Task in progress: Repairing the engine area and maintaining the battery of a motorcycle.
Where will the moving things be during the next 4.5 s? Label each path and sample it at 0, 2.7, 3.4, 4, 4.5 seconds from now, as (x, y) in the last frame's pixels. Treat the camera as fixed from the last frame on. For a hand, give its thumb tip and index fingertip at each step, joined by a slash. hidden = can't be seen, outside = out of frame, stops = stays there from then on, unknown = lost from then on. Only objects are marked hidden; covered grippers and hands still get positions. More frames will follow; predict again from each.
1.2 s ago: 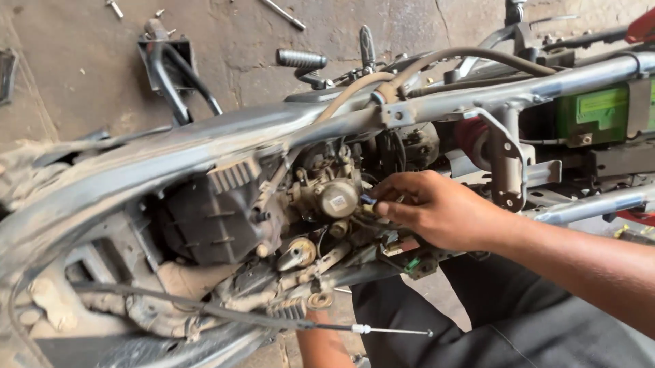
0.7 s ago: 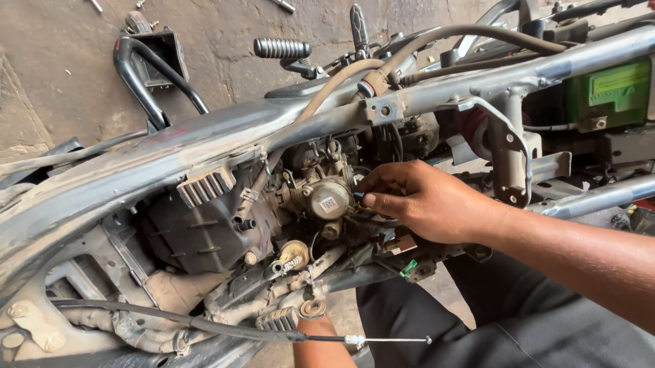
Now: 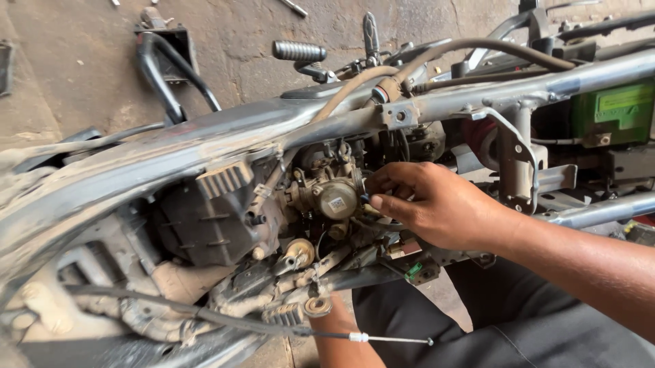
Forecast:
small black hand tool: hidden (391, 357) outside outside outside
left hand: (310, 216)/(320, 218) (498, 355)/(482, 351) outside (233, 367)/outside (237, 364)/(199, 360)
right hand: (367, 202)/(368, 186) (397, 367)/(392, 356) outside outside outside

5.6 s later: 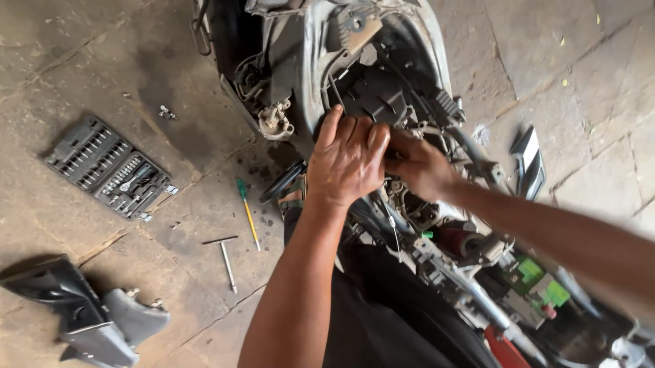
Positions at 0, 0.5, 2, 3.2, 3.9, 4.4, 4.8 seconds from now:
left hand: (374, 138)/(374, 129) (377, 133)/(373, 130) (421, 158)/(407, 133) (417, 176)/(416, 140) (404, 160)/(389, 150) (389, 155)/(390, 157) (389, 157)/(387, 153)
right hand: (375, 168)/(366, 149) (386, 148)/(406, 152) (378, 166)/(379, 157) (394, 170)/(394, 160) (380, 161)/(387, 149) (392, 166)/(396, 161) (383, 164)/(390, 164)

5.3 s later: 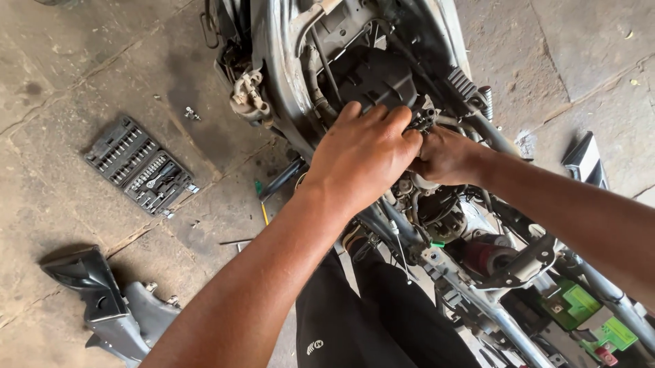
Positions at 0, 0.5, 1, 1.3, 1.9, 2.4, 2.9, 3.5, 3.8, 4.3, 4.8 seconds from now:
left hand: (394, 151)/(399, 148) (394, 153)/(397, 144) (401, 160)/(398, 155) (404, 160)/(391, 164) (416, 175)/(404, 161) (420, 167)/(397, 140) (438, 153)/(417, 113) (433, 164)/(410, 146) (434, 152)/(397, 152) (427, 158)/(407, 149) (415, 153)/(429, 141)
right hand: (409, 168)/(416, 162) (405, 172)/(392, 156) (414, 171)/(408, 160) (423, 164)/(412, 159) (392, 158)/(387, 155) (386, 157)/(390, 158) (396, 150)/(393, 146) (392, 141)/(384, 145) (405, 144)/(391, 139) (408, 146)/(396, 159) (405, 142)/(394, 150)

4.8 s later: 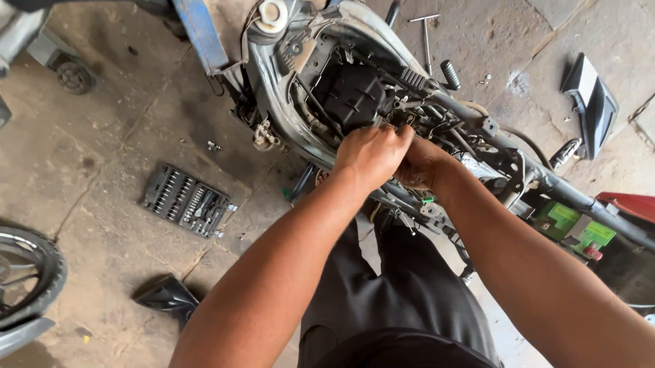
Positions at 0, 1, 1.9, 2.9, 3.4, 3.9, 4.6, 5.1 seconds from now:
left hand: (388, 142)/(398, 130) (393, 127)/(384, 110) (345, 121)/(350, 122) (342, 120)/(345, 126) stops
right hand: (385, 134)/(378, 142) (390, 160)/(391, 138) (408, 154)/(416, 157) (396, 152)/(404, 149) (400, 150)/(408, 145) (392, 170)/(412, 146) (393, 156)/(398, 152) (406, 161)/(395, 158)

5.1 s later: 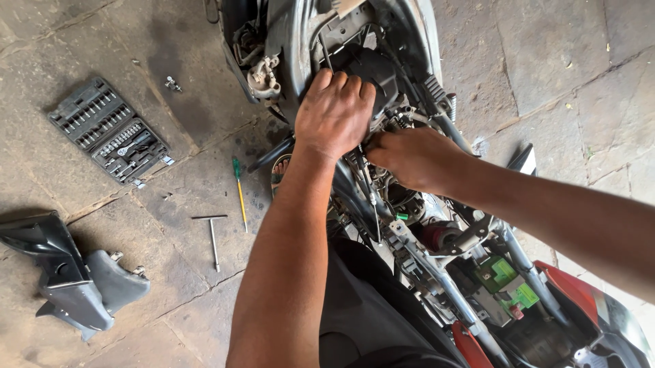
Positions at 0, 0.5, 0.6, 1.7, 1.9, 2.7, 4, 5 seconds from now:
small black hand tool: hidden (387, 147) (396, 133) hidden hidden hidden hidden hidden
right hand: (397, 168)/(385, 161) (385, 159)/(379, 151) (395, 143)/(391, 130) (379, 148)/(382, 131) (368, 166)/(376, 150) (375, 163)/(400, 156) (377, 157)/(377, 157) (392, 165)/(413, 171)

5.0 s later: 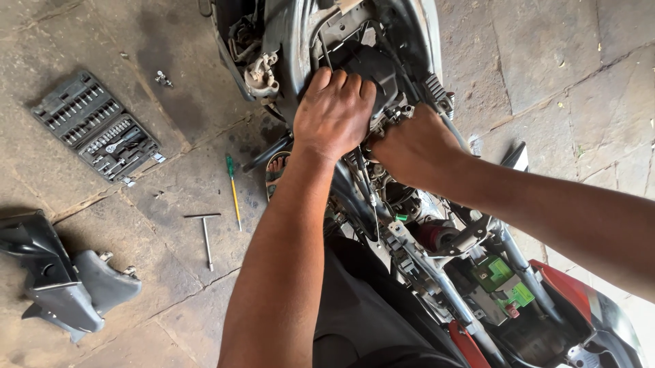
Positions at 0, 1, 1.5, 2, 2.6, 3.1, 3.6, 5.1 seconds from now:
left hand: (352, 98)/(355, 102) (355, 97)/(357, 101) (364, 94)/(363, 101) (378, 125)/(388, 97) (428, 124)/(425, 107) (424, 133)/(408, 136) (446, 132)/(420, 134) (221, 142)/(220, 141)
right hand: (390, 161)/(412, 167) (393, 159)/(396, 155) (417, 175)/(388, 156) (384, 149)/(370, 137) (394, 155)/(404, 154) (367, 154)/(374, 139) (425, 151)/(421, 143) (231, 186)/(237, 204)

